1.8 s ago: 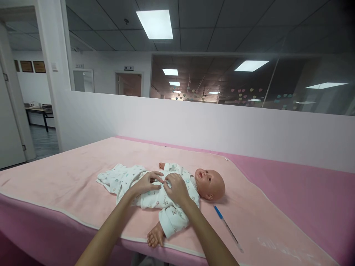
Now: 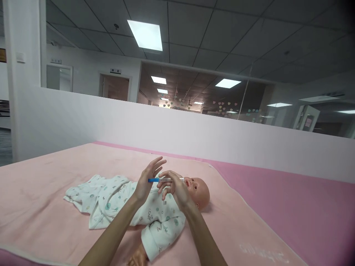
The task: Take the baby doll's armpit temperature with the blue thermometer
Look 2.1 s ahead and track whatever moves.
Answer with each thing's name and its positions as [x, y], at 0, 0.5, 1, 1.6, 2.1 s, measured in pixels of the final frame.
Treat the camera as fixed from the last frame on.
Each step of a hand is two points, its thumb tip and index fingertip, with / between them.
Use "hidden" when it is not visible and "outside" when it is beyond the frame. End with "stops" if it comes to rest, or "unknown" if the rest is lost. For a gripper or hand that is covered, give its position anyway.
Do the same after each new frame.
blue-capped thermometer: [165, 180] [168, 181] [171, 183] [176, 190] [211, 231]
left hand: [151, 163]/[162, 157] [151, 171]/[157, 173] [154, 174]/[158, 176] [157, 177]/[160, 179] [175, 189]/[175, 191]

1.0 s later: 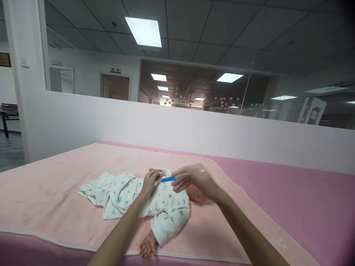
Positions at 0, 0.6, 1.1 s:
blue-capped thermometer: [176, 177] [181, 184] [214, 221]
left hand: [160, 170]/[163, 172] [162, 173]/[165, 175] [180, 184]/[180, 186]
right hand: [196, 161]/[186, 172] [200, 180]/[193, 196] [216, 233]/[210, 223]

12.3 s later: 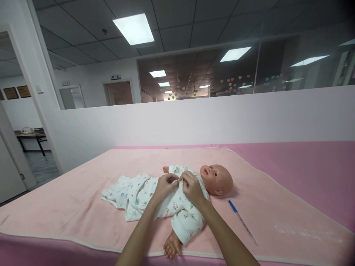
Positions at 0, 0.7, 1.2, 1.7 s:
left hand: [178, 182]/[180, 181] [167, 192]/[169, 188] [167, 192]/[165, 191] [167, 187]/[167, 187]

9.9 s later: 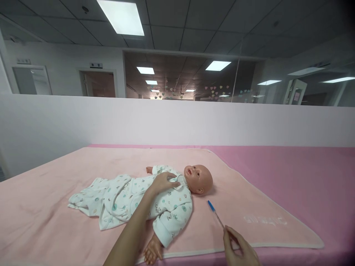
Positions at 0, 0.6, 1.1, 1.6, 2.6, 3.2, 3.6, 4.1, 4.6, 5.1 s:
left hand: [179, 183]/[178, 178] [167, 167]/[168, 169] [161, 163]/[163, 158] [164, 171]/[163, 171] [170, 179]/[164, 170] [170, 178]/[165, 169] [169, 175]/[161, 169] [167, 172]/[168, 166] [172, 171]/[172, 179] [168, 166]/[168, 175]
right hand: [229, 231]/[230, 228] [177, 172]/[172, 174] [177, 176]/[170, 174] [177, 175]/[172, 170] [201, 163]/[198, 171] [203, 169]/[197, 167] [203, 167]/[197, 169] [206, 169]/[206, 170] [177, 182]/[176, 185] [172, 174]/[169, 178]

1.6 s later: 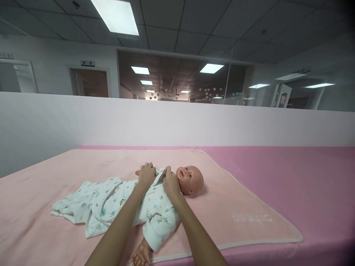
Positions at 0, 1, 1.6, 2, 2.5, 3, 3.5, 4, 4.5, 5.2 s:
blue-capped thermometer: hidden hidden hidden hidden hidden hidden hidden [174, 166] [160, 165] [158, 169]
left hand: [156, 173]/[156, 173] [163, 181]/[157, 172] [162, 180]/[157, 171] [161, 178]/[154, 171] [159, 174]/[160, 168] [164, 173]/[164, 181] [159, 168]/[160, 177] [163, 172]/[167, 179] [148, 162]/[149, 166] [148, 164]/[145, 170]
right hand: [170, 177]/[165, 172] [193, 165]/[191, 172] [195, 170]/[189, 169] [195, 168]/[189, 170] [198, 170]/[198, 171] [169, 184]/[167, 187] [165, 176]/[161, 181] [185, 157]/[181, 155] [174, 164]/[170, 163] [171, 166]/[169, 174]

